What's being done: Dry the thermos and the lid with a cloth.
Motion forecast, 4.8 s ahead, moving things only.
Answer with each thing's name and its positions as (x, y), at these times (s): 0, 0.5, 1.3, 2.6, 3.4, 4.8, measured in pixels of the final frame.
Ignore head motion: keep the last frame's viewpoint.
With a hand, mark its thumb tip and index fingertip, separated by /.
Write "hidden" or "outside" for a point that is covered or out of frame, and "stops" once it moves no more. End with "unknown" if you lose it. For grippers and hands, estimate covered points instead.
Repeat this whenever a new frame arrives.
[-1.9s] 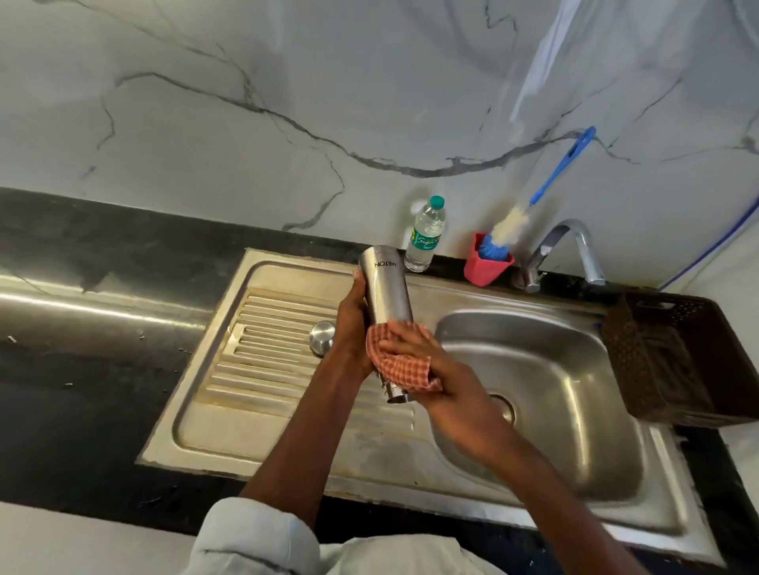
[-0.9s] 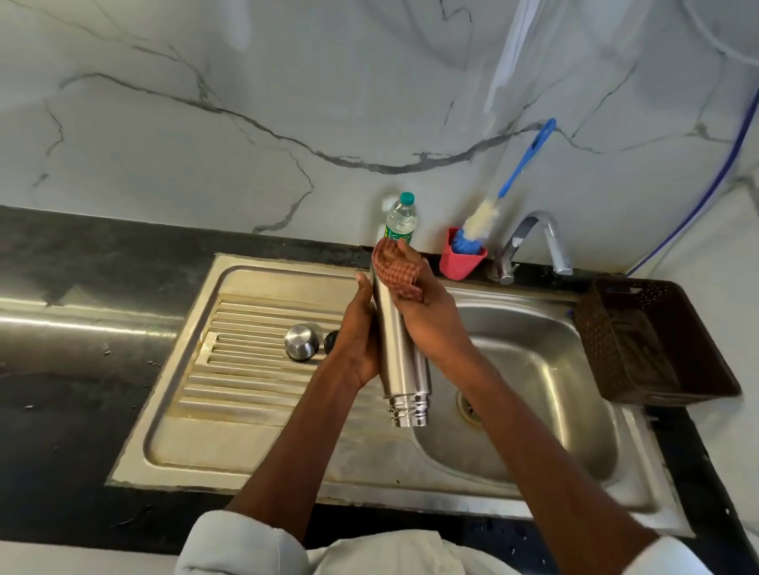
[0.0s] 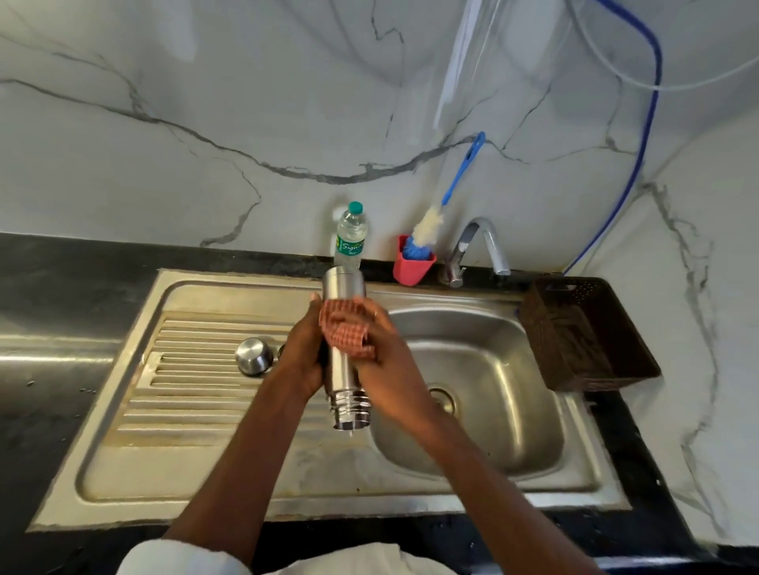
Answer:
stainless steel thermos: (346, 349) (334, 341) (326, 330) (312, 327) (309, 298) (310, 330)
red checkered cloth: (346, 328) (362, 356) (352, 379) (395, 381) (383, 379) (378, 359)
left hand: (324, 292)/(356, 309) (309, 287)/(357, 311) (311, 291)/(338, 311) (278, 287)/(299, 301) (280, 265)/(275, 272) (286, 285)/(291, 316)
right hand: (352, 349)/(333, 307) (360, 376)/(350, 333) (370, 401)/(331, 361) (392, 353)/(381, 341) (383, 369)/(372, 361) (375, 359)/(368, 338)

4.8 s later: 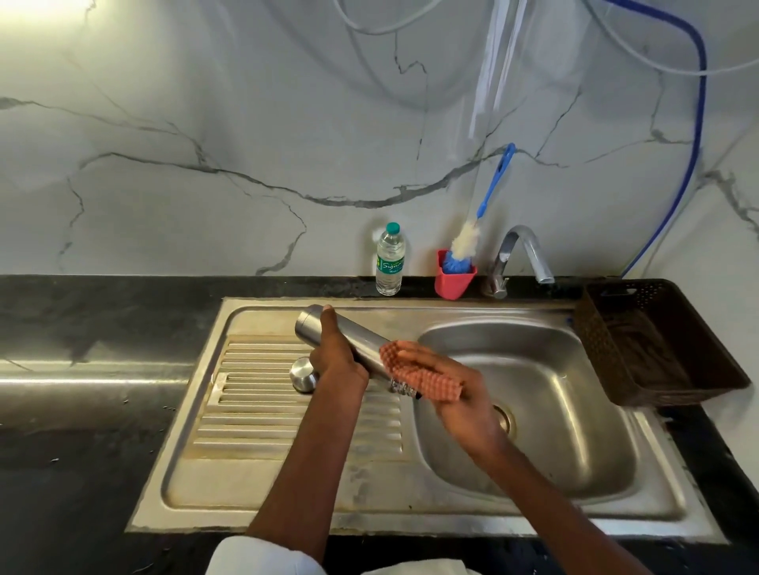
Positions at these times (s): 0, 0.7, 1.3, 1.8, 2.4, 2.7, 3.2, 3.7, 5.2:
stainless steel thermos: (356, 347) (360, 331) (354, 344) (368, 324) (393, 332) (409, 338) (400, 324) (384, 299) (370, 290)
red checkered cloth: (420, 373) (447, 358) (411, 381) (397, 351) (392, 314) (406, 269) (421, 286) (433, 363) (447, 374)
left hand: (331, 306)/(338, 335) (343, 296)/(325, 309) (332, 304)/(329, 333) (340, 273)/(369, 307) (354, 262)/(396, 281) (367, 263)/(412, 276) (347, 261)/(387, 276) (333, 241)/(346, 256) (336, 250)/(303, 260)
right hand: (417, 373)/(409, 353) (448, 350)/(441, 335) (404, 396)/(392, 359) (394, 365)/(379, 329) (391, 331)/(373, 287) (405, 283)/(390, 240) (410, 293)/(402, 286) (429, 327)/(412, 327) (444, 342)/(435, 346)

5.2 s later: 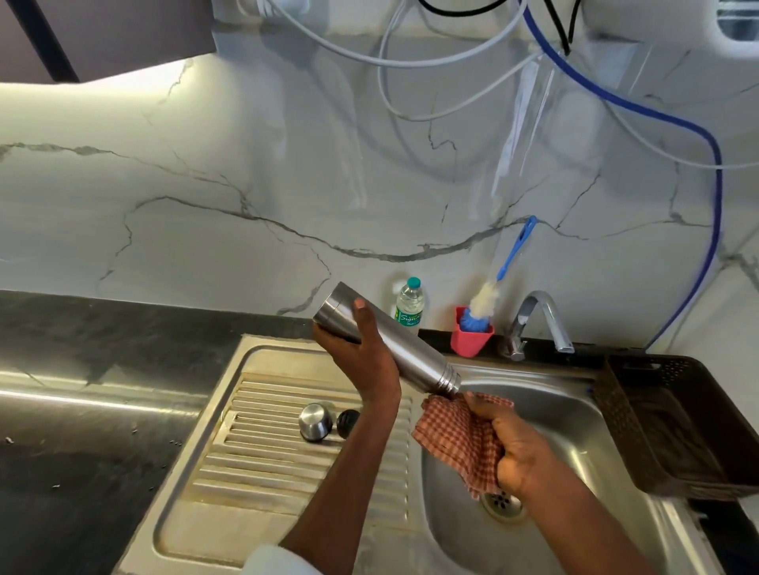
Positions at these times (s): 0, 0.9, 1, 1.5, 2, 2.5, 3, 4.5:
stainless steel thermos: (389, 344) (407, 382) (424, 397) (423, 410) (423, 407) (421, 407) (417, 402) (408, 398)
red checkered cloth: (460, 439) (412, 384) (429, 372) (458, 341) (454, 340) (455, 338) (450, 336) (462, 378)
left hand: (360, 303)/(327, 309) (368, 312)/(403, 333) (384, 322)/(418, 337) (455, 353)/(435, 341) (460, 359)/(436, 337) (462, 361)/(437, 330) (454, 358)/(430, 329) (443, 357)/(412, 341)
right hand: (459, 405)/(450, 407) (412, 412)/(391, 366) (424, 388)/(415, 341) (459, 341)/(443, 343) (458, 356)/(434, 325) (460, 346)/(435, 326) (455, 345)/(434, 322) (459, 329)/(450, 332)

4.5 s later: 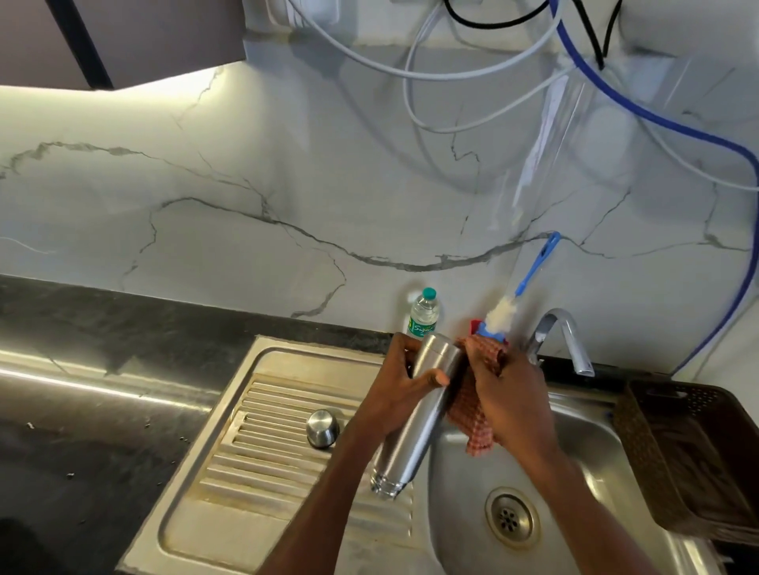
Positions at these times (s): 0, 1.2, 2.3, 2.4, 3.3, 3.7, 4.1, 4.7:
stainless steel thermos: (417, 414) (433, 410) (416, 393) (425, 400) (337, 388) (303, 400) (270, 407) (257, 424)
red checkered cloth: (474, 397) (456, 367) (490, 412) (492, 431) (453, 445) (408, 451) (358, 443) (346, 450)
left hand: (456, 375)/(425, 355) (416, 333)/(425, 343) (409, 363)/(395, 364) (417, 374)/(405, 370) (325, 374)/(322, 378) (288, 377)/(288, 386) (265, 402)/(287, 411) (255, 424)/(285, 424)
right hand: (474, 346)/(464, 349) (438, 363)/(438, 343) (470, 428)/(474, 389) (500, 391)/(491, 376) (479, 415)/(456, 416) (430, 411)/(414, 417) (373, 403)/(365, 411) (354, 419)/(355, 423)

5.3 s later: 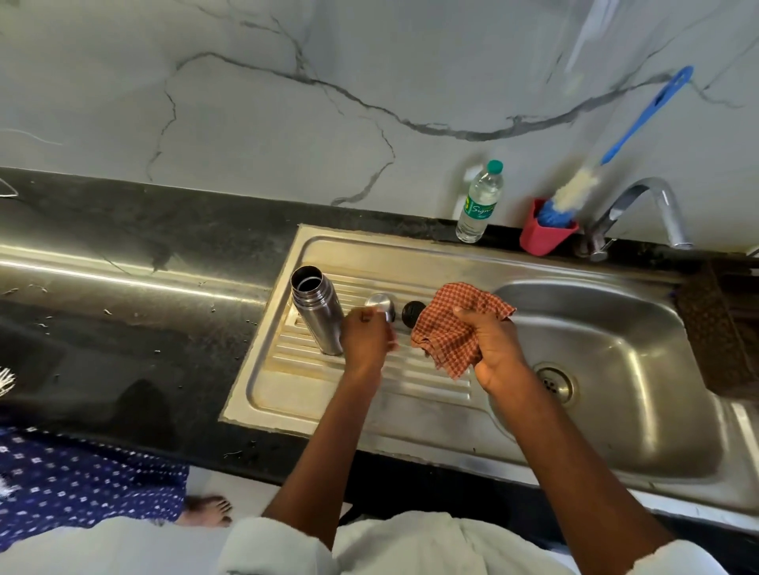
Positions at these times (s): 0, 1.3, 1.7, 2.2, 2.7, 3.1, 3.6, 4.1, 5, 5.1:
red checkered cloth: (455, 326) (569, 332) (644, 328) (643, 301) (605, 310) (607, 328) (569, 338) (578, 343) (583, 321) (574, 320)
steel cup-shaped thermos lid: (379, 308) (509, 296) (572, 299) (580, 300) (586, 310) (578, 307) (576, 284) (565, 284) (564, 293) (559, 284)
left hand: (382, 315)/(386, 316) (516, 277)/(508, 281) (582, 292)/(568, 277) (555, 265)/(576, 288) (580, 267)/(603, 296) (579, 288)/(586, 294) (572, 280)/(575, 283) (581, 284)/(573, 306) (530, 260)/(554, 282) (526, 255)/(550, 275)
right hand: (450, 315)/(457, 306) (569, 320)/(576, 309) (644, 311)/(656, 303) (647, 318)/(645, 283) (617, 338)/(608, 279) (604, 305)/(582, 278) (573, 333)/(559, 314) (582, 332)/(572, 311) (592, 324)/(581, 300) (582, 320)/(573, 299)

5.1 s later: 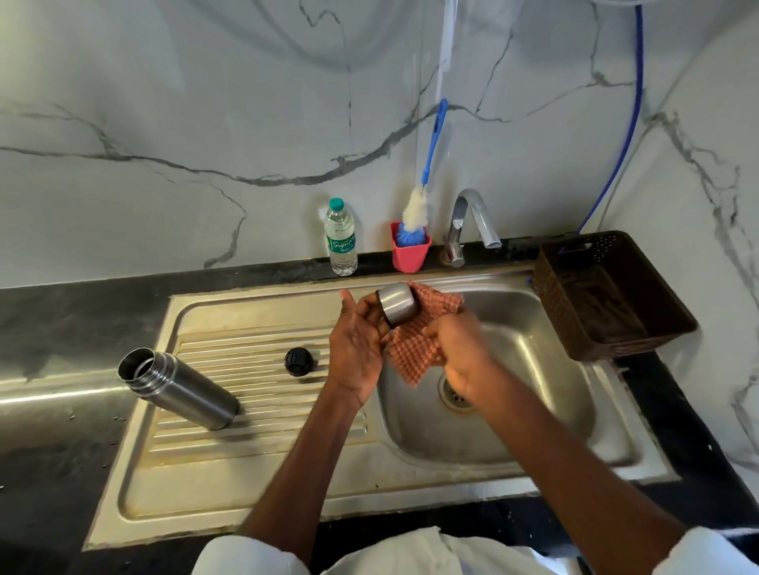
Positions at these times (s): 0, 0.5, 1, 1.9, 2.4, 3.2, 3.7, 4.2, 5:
red checkered cloth: (419, 334) (410, 313) (416, 333) (423, 316) (417, 328) (411, 351) (419, 309) (434, 345) (409, 338)
steel cup-shaped thermos lid: (397, 303) (386, 296) (402, 283) (400, 314) (396, 320) (379, 300) (393, 317) (404, 318) (394, 284)
left hand: (350, 287)/(389, 297) (347, 276)/(394, 281) (358, 266)/(399, 270) (356, 278)/(407, 299) (344, 283)/(403, 307) (376, 302)/(398, 327) (349, 291)/(415, 309) (345, 292)/(408, 309) (335, 277)/(398, 279)
right hand: (426, 332)/(412, 315) (420, 341)/(405, 278) (429, 326)/(408, 306) (426, 293)/(408, 273) (418, 315)/(391, 299) (424, 347)/(408, 326) (414, 344)/(383, 292) (415, 318)/(399, 301) (419, 329)/(399, 300)

